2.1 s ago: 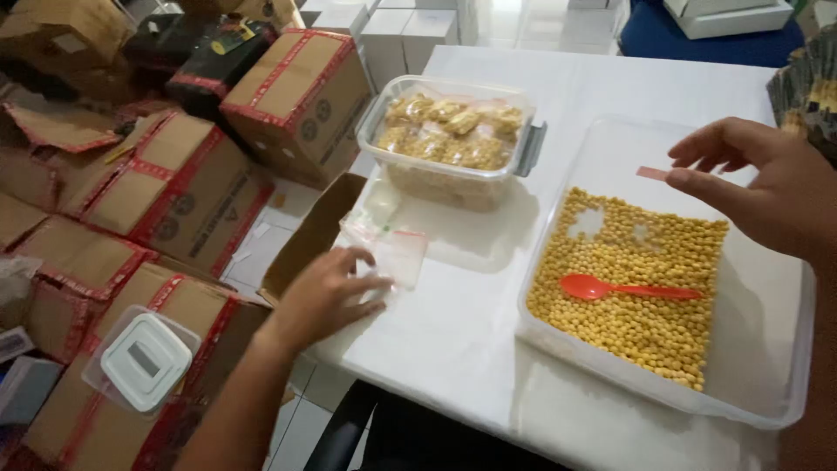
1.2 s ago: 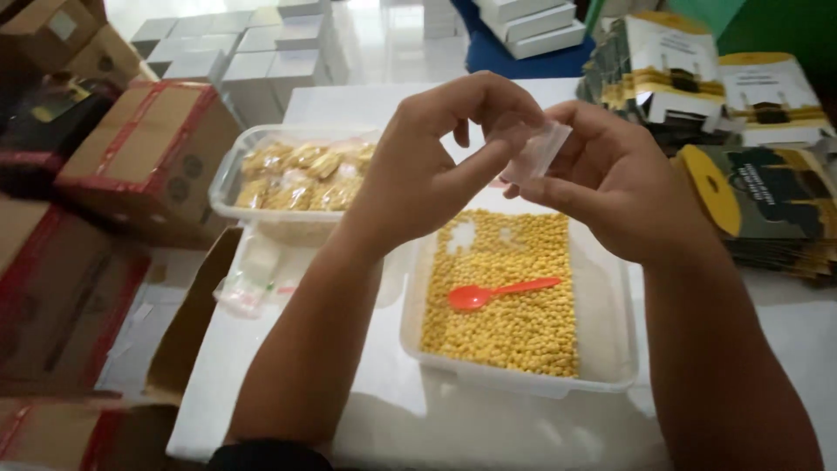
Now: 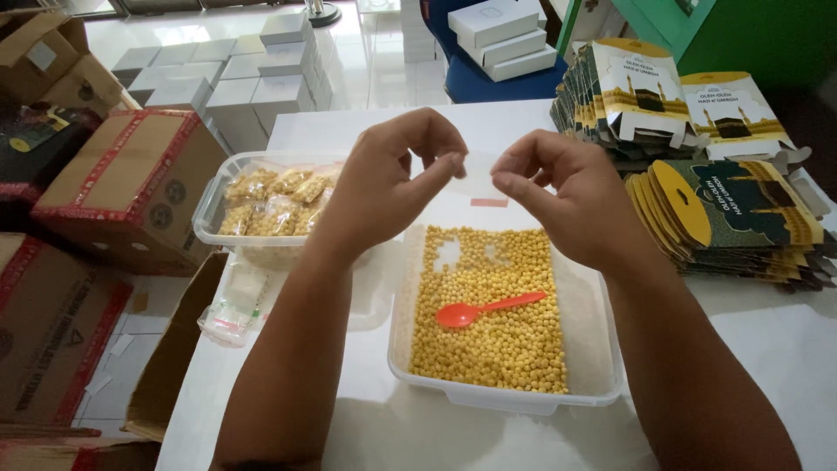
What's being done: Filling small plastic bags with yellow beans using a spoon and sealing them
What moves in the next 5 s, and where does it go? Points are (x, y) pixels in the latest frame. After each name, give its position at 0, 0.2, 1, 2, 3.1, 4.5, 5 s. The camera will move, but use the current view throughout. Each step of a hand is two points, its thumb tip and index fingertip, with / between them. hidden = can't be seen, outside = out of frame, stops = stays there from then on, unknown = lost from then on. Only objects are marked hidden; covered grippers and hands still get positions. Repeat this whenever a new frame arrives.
small clear zip bag: (479, 175) (473, 172) (492, 195) (492, 191) (504, 188) (498, 189) (496, 195)
left hand: (459, 158)/(459, 161) (451, 150)/(451, 156) (497, 179)/(481, 215) (487, 181)/(472, 201) (502, 182)/(495, 193) (516, 200)/(516, 164) (524, 202)/(515, 174)
right hand: (497, 177)/(501, 181) (494, 179)/(496, 185) (480, 198)/(502, 159) (493, 185)/(496, 194) (510, 187)/(519, 195) (506, 178)/(523, 196) (508, 184)/(524, 191)

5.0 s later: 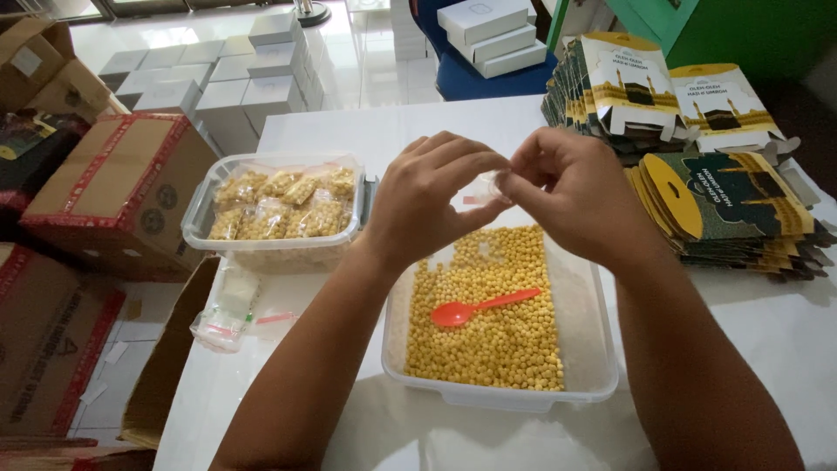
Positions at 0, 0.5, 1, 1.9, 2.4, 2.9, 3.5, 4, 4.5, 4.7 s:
red plastic spoon: (476, 307) (477, 315) (465, 324) (500, 295) (570, 203) (557, 205) (500, 326) (498, 306) (581, 201) (577, 188)
small clear zip bag: (485, 190) (480, 193) (474, 198) (480, 204) (485, 220) (485, 221) (480, 198) (482, 183) (487, 205) (490, 208)
left hand: (513, 196)/(503, 169) (497, 207)/(489, 172) (495, 214)/(487, 180) (504, 226)/(497, 191) (508, 241)/(505, 205) (507, 245)/(506, 209) (496, 214)/(495, 180) (497, 191)/(486, 157) (509, 230)/(502, 194) (510, 235)/(503, 198)
right hand: (496, 179)/(513, 186) (492, 308)/(501, 309) (501, 324)/(507, 323) (516, 285)/(518, 303) (600, 194)/(591, 213) (582, 197)/(590, 207) (516, 308)/(522, 314) (516, 290)/(520, 299) (603, 200)/(603, 203) (600, 188)/(605, 186)

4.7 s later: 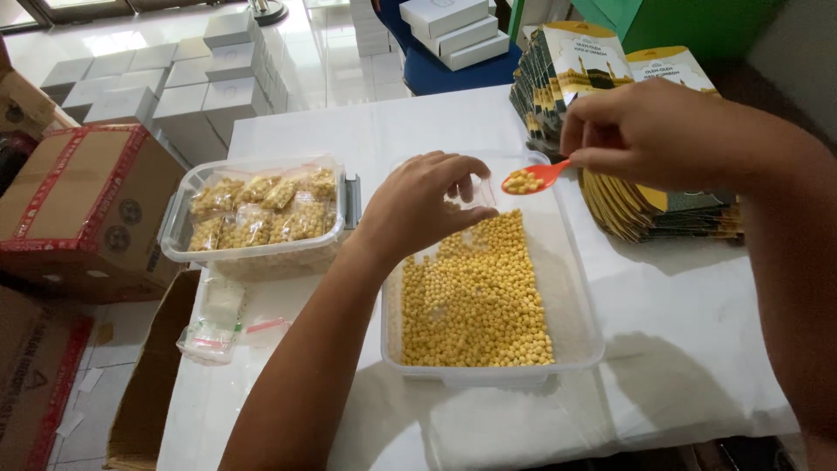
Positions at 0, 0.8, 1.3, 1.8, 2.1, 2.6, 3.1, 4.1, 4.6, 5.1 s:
red plastic spoon: (555, 169) (540, 176) (497, 287) (480, 316) (512, 238) (550, 172) (544, 177) (545, 184) (459, 305) (459, 305)
small clear zip bag: (473, 195) (475, 199) (468, 183) (454, 163) (460, 182) (470, 199) (472, 199) (472, 197) (462, 190) (468, 175)
left hand: (494, 219)/(485, 184) (493, 222)/(487, 187) (487, 186)/(475, 156) (475, 164)/(462, 136) (489, 194)/(477, 172) (492, 220)/(482, 187) (494, 223)/(482, 187) (488, 205)/(473, 181) (482, 188)/(462, 162) (470, 155)/(461, 154)
right hand: (574, 168)/(579, 166) (557, 165)/(566, 174) (504, 268)/(508, 273) (489, 303)/(494, 310) (530, 233)/(526, 240) (565, 172)/(571, 174) (557, 173)/(567, 176) (562, 185)/(571, 184) (509, 194)/(498, 187) (484, 148)/(488, 154)

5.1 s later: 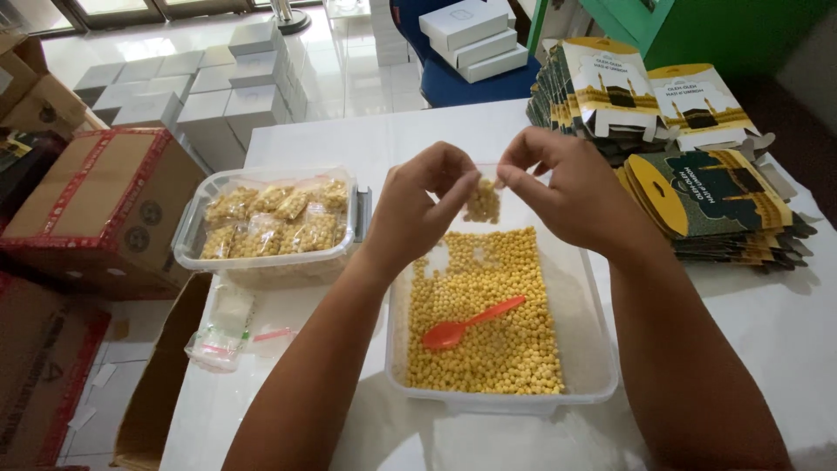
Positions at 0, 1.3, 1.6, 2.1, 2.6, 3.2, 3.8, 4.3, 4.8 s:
small clear zip bag: (483, 196) (480, 187) (481, 192) (488, 199) (458, 191) (340, 216) (227, 240) stops
small clear zip bag: (268, 352) (268, 352) (268, 352) (268, 352) (268, 352) (268, 352) (268, 352) (262, 373) (474, 164)
left hand: (485, 176)/(476, 175) (468, 164)/(466, 167) (475, 167)/(473, 170) (484, 180)/(480, 180) (461, 182)/(446, 138) (249, 280)/(243, 222) (278, 419)/(263, 381) (262, 339)/(253, 343) (452, 153)/(447, 147)
right hand: (500, 169)/(504, 175) (502, 162)/(501, 165) (496, 168)/(498, 172) (489, 178)/(490, 181) (482, 180)/(490, 181) (470, 197)/(476, 198) (472, 197)/(481, 199) (467, 227)/(464, 220) (490, 165)/(500, 172)

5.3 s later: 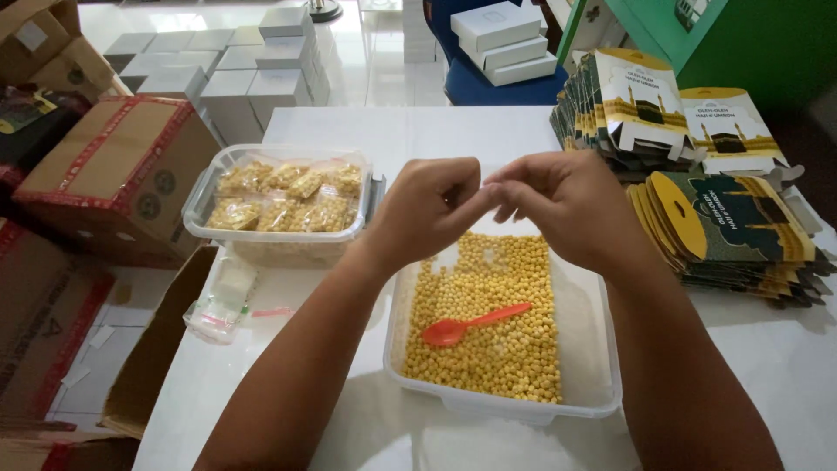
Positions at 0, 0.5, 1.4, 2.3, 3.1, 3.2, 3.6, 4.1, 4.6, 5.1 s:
red plastic spoon: (468, 326) (468, 326) (468, 326) (468, 326) (468, 326) (468, 326) (468, 326) (468, 326) (459, 333) (492, 323)
small clear zip bag: (494, 203) (489, 204) (487, 191) (497, 192) (491, 187) (492, 191) (489, 201) (488, 193) (488, 203) (487, 231)
left hand: (503, 191)/(455, 212) (493, 184)/(457, 203) (495, 180)/(484, 207) (487, 196)/(489, 195) (496, 204)/(513, 152) (497, 202)/(516, 159) (505, 209)/(513, 179) (499, 201)/(492, 175) (496, 210)/(490, 183) (500, 245)/(504, 221)
right hand: (494, 187)/(483, 190) (488, 197)/(493, 202) (488, 197)/(490, 207) (509, 190)/(518, 206) (500, 183)/(510, 193) (500, 181)/(509, 195) (501, 184)/(522, 206) (491, 303)/(485, 297) (481, 335)/(486, 332) (504, 316)/(502, 334)

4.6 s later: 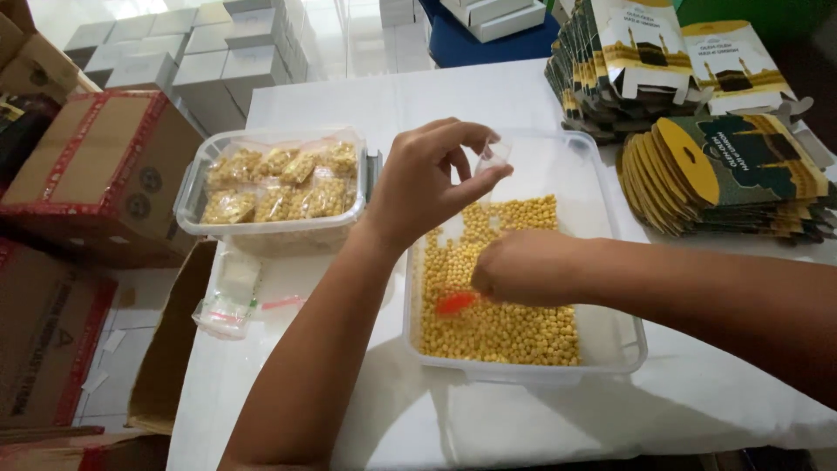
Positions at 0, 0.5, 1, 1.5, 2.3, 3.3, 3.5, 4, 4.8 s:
red plastic spoon: (471, 298) (508, 285) (597, 190) (579, 168) (507, 326) (595, 168) (585, 172) (581, 172) (506, 321)
small clear zip bag: (492, 162) (493, 191) (493, 202) (495, 200) (496, 173) (501, 191) (498, 194) (501, 196) (500, 173)
left hand: (503, 167)/(494, 139) (509, 204)/(511, 179) (514, 213)/(512, 190) (515, 220)/(510, 186) (509, 179)/(502, 159) (517, 214)/(513, 176) (519, 211)/(514, 177) (522, 216)/(517, 179) (514, 175)/(508, 149)
right hand: (493, 298)/(498, 295) (518, 276)/(517, 295) (611, 189)/(617, 201) (604, 158)/(612, 174) (518, 308)/(524, 316) (614, 165)/(609, 164) (603, 166)/(603, 169) (594, 163)/(606, 176) (518, 311)/(522, 310)

